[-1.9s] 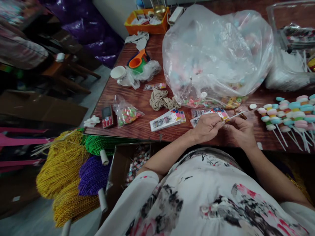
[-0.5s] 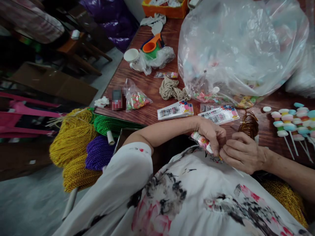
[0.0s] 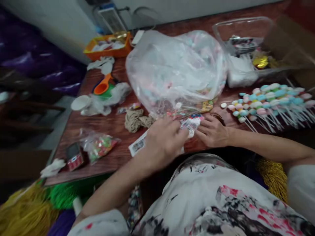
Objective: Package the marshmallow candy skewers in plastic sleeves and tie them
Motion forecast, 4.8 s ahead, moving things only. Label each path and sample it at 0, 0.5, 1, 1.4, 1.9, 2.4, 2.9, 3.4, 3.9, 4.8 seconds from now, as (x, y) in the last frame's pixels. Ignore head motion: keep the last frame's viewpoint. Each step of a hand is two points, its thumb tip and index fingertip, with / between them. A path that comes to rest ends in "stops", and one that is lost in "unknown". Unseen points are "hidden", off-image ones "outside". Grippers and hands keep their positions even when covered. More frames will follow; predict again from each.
marshmallow skewer in a printed sleeve: (184, 126) (193, 125) (178, 155) hidden hidden hidden hidden hidden hidden hidden
gold twist tie: (192, 166) (184, 161) (177, 157) hidden hidden hidden hidden hidden hidden hidden
right hand: (198, 135)/(199, 136) (198, 131)/(197, 134) (177, 157)/(184, 160) (190, 156)/(187, 157) (216, 133)/(214, 132) (209, 118)/(206, 115) (215, 131)/(211, 130) (214, 129)/(211, 127) (216, 129)/(213, 127) (203, 128)/(200, 126)

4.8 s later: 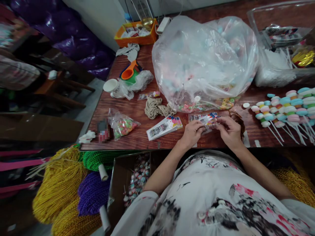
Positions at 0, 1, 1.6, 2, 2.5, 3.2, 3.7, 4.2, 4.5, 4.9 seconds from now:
right hand: (219, 125)/(217, 122) (213, 134)/(207, 125) (277, 121)/(275, 117) (289, 112)/(282, 107) (273, 94)/(274, 98) (268, 95)/(270, 99) (267, 98)/(266, 101) (270, 97)/(271, 101) (262, 102)/(261, 104) unknown

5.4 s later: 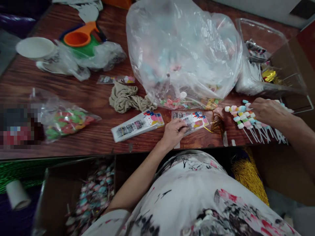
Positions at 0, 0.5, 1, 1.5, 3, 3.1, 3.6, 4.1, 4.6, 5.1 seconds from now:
pastel marshmallow skewer: hidden (214, 126) (212, 132) (211, 137) (203, 131) (203, 131) (203, 130) (205, 131) (208, 139) (206, 137)
clear printed plastic sleeve: (193, 123) (192, 122) (195, 124) (196, 124) (192, 124) (192, 125) (192, 129) (194, 136) (198, 146) (199, 134)
left hand: (188, 128)/(188, 128) (189, 129)/(189, 128) (192, 131)/(190, 132) (192, 132)/(191, 133) (191, 134)/(193, 129) (192, 135)/(193, 129) (198, 139)/(197, 133) (205, 142)/(203, 130) (206, 169)/(211, 149) (205, 146)/(211, 122)
right hand: (255, 111)/(253, 113) (239, 133)/(234, 130) (237, 133)/(230, 131) (235, 137)/(227, 135) (219, 135)/(215, 136) (219, 135)/(215, 132) (223, 131)/(217, 130) (221, 129)/(219, 130) (225, 134)/(220, 135) (220, 135)/(219, 139)

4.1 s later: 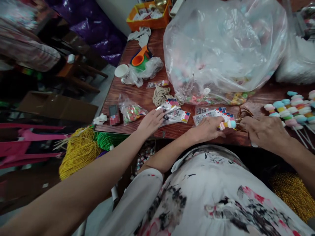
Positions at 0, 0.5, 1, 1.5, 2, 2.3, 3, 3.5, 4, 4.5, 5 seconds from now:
pastel marshmallow skewer: (226, 125) (227, 132) (226, 130) (230, 116) (210, 108) (214, 108) (208, 112) (213, 107) (205, 110) (208, 114) (206, 108)
clear printed plastic sleeve: (214, 129) (215, 137) (215, 125) (215, 109) (193, 90) (196, 96) (193, 91) (193, 88) (186, 94) (191, 91) (191, 90)
left hand: (225, 136)/(224, 124) (220, 158)/(231, 142) (225, 140)/(233, 117) (228, 126)/(212, 88) (204, 77)/(207, 95) (191, 80)/(201, 96) (191, 90)/(204, 102) (205, 90)/(208, 91) (188, 85)/(198, 101) (199, 91)/(207, 105) (192, 89)/(207, 101)
right hand: (245, 123)/(243, 125) (248, 129)/(243, 130) (242, 130)/(241, 135) (249, 127)/(246, 126) (224, 123)/(222, 127) (232, 124)/(231, 121) (219, 124)/(220, 130) (226, 123)/(225, 121) (219, 122)/(219, 127) (221, 128)/(217, 128) (216, 123)/(217, 129)

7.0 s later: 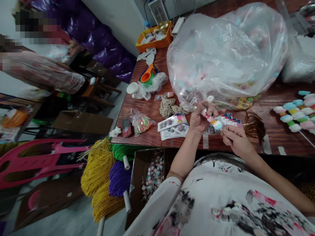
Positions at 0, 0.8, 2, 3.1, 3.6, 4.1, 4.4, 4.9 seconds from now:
pastel marshmallow skewer: (211, 119) (211, 120) (210, 117) (208, 120) (202, 118) (207, 111) (211, 117) (223, 140)
clear printed plastic sleeve: (194, 104) (197, 106) (199, 108) (197, 111) (193, 111) (199, 108) (199, 111) (221, 143)
left hand: (200, 98)/(207, 106) (201, 101)/(210, 111) (202, 106)/(210, 110) (206, 105)/(207, 116) (201, 102)/(204, 114) (222, 118)/(223, 121) (222, 136)/(218, 129) (233, 130)/(231, 132)
right hand: (222, 130)/(223, 136) (222, 132)/(222, 138) (223, 127)/(223, 128) (221, 126)/(224, 122) (224, 130)/(220, 130) (228, 123)/(226, 119) (237, 120)/(235, 121) (230, 128)/(232, 131)

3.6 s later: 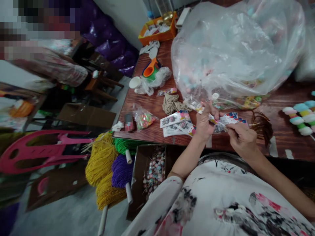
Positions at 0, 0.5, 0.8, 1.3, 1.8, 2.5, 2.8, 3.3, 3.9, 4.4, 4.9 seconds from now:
pastel marshmallow skewer: (209, 116) (214, 109) (220, 116) (230, 140) (222, 148) (212, 158) (216, 149) (221, 134) (221, 131) (227, 129) (225, 127)
clear printed plastic sleeve: (200, 109) (206, 106) (207, 109) (228, 143) (220, 150) (210, 158) (213, 150) (219, 137) (220, 135) (225, 133) (224, 128)
gold twist tie: hidden hidden hidden hidden hidden hidden hidden hidden (255, 110) (249, 112) (228, 117)
left hand: (210, 99)/(211, 113) (232, 118)/(231, 121) (231, 137)/(226, 129) (243, 131)/(239, 132) (238, 139)/(233, 143) (233, 153)/(225, 157) (233, 144)/(230, 149) (231, 124)/(230, 128) (232, 118)/(230, 122) (236, 117)/(235, 120) (234, 120)/(233, 126)
right hand: (231, 130)/(227, 129) (236, 123)/(234, 119) (247, 120)/(244, 122) (239, 129)/(241, 132) (240, 138)/(234, 129) (239, 155)/(229, 154) (243, 136)/(241, 140) (261, 109)/(259, 112) (263, 109)/(261, 109) (257, 116)/(252, 112) (236, 123)/(227, 117)

